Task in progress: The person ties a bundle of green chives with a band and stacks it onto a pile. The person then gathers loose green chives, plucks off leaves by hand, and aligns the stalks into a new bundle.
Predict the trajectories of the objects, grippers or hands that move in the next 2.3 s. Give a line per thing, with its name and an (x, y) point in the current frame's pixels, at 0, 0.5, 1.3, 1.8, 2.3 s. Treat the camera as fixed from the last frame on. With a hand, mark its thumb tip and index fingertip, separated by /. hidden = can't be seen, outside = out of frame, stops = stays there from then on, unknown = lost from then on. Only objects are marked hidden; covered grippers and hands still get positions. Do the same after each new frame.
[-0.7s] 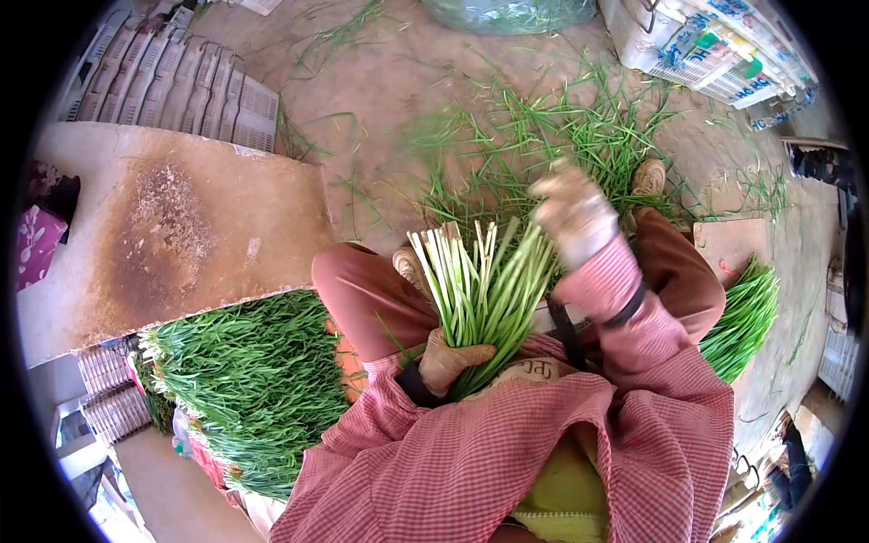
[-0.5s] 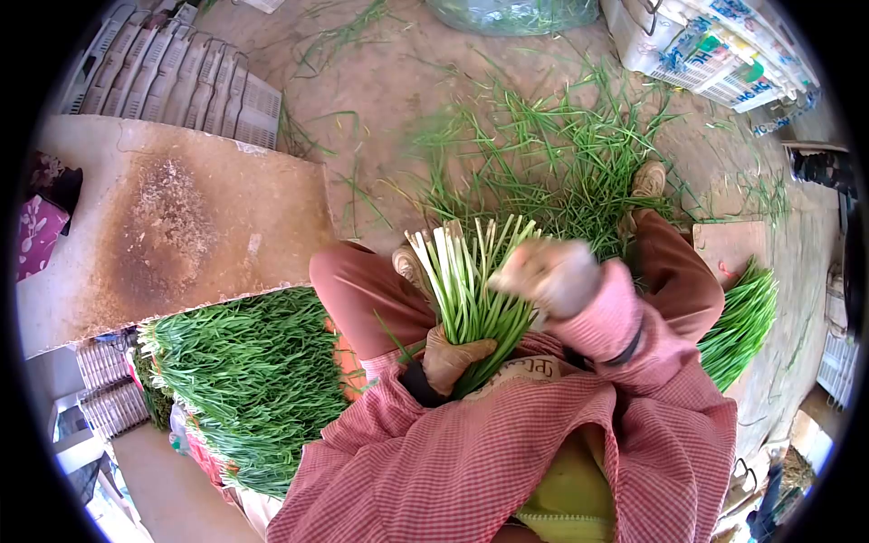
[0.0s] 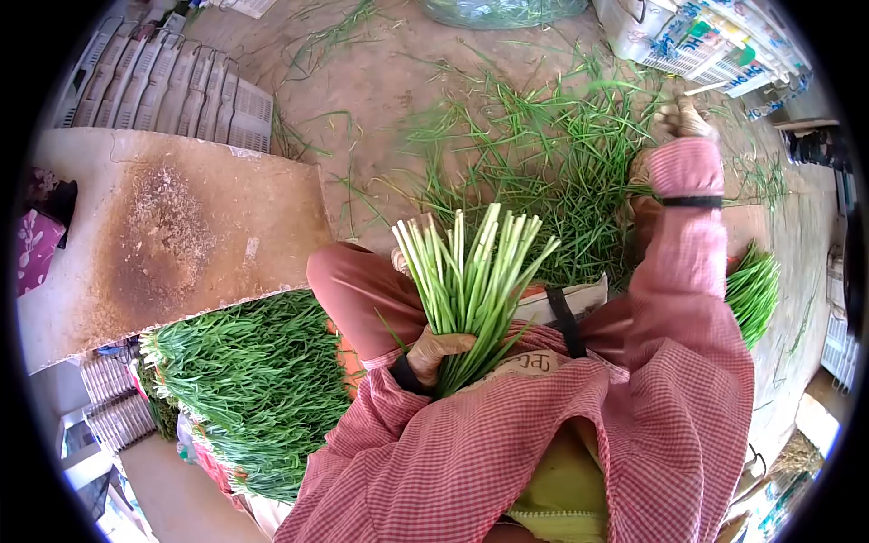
bunch of green chives: (470, 312) (484, 311) (792, 134) (531, 340) (377, 181)
left hand: (472, 344)/(486, 318) (490, 359)/(510, 325) (337, 139)/(310, 32) (581, 342)/(617, 261) (234, 12)/outside
right hand: (665, 104)/(666, 103) (490, 272)/(438, 225) unknown

